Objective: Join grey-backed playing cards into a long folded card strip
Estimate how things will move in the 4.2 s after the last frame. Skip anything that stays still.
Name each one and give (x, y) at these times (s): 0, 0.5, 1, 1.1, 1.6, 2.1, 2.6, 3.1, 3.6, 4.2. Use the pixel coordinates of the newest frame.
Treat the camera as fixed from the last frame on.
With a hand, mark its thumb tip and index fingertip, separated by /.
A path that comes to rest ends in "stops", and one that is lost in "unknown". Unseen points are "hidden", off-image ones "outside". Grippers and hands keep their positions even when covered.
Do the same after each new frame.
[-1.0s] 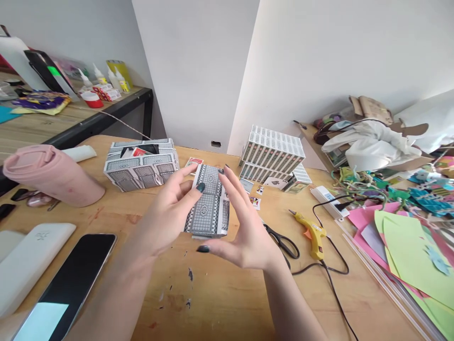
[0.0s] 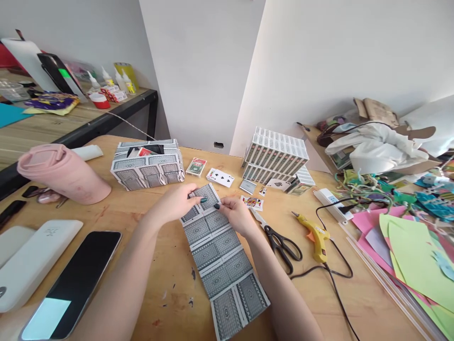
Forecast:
grey-backed playing card strip: (220, 256) (216, 257) (209, 257) (208, 260) (211, 265) (212, 265) (214, 264) (211, 255) (213, 255) (212, 237)
left hand: (203, 198)/(200, 198) (208, 201)/(200, 203) (205, 197)/(203, 200) (207, 198)/(204, 202) (211, 198)/(204, 204) (212, 200)/(205, 203) (210, 199)/(208, 204) (210, 197)/(204, 197) (214, 199)/(207, 201) (203, 184)/(204, 181)
right hand: (214, 207)/(216, 213) (211, 211)/(210, 216) (205, 215)/(206, 219) (205, 217)/(204, 220) (207, 213)/(211, 222) (207, 213)/(204, 214) (208, 212)/(204, 210) (208, 217)/(206, 216) (207, 217)/(208, 217) (219, 203)/(220, 198)

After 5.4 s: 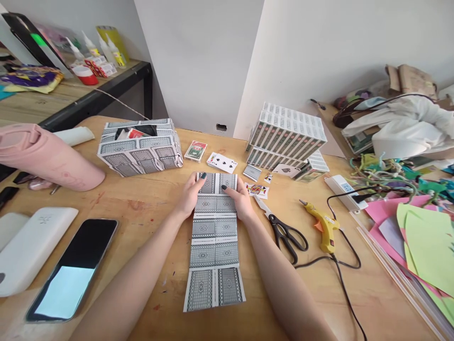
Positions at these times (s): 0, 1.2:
grey-backed playing card strip: (214, 233) (213, 211)

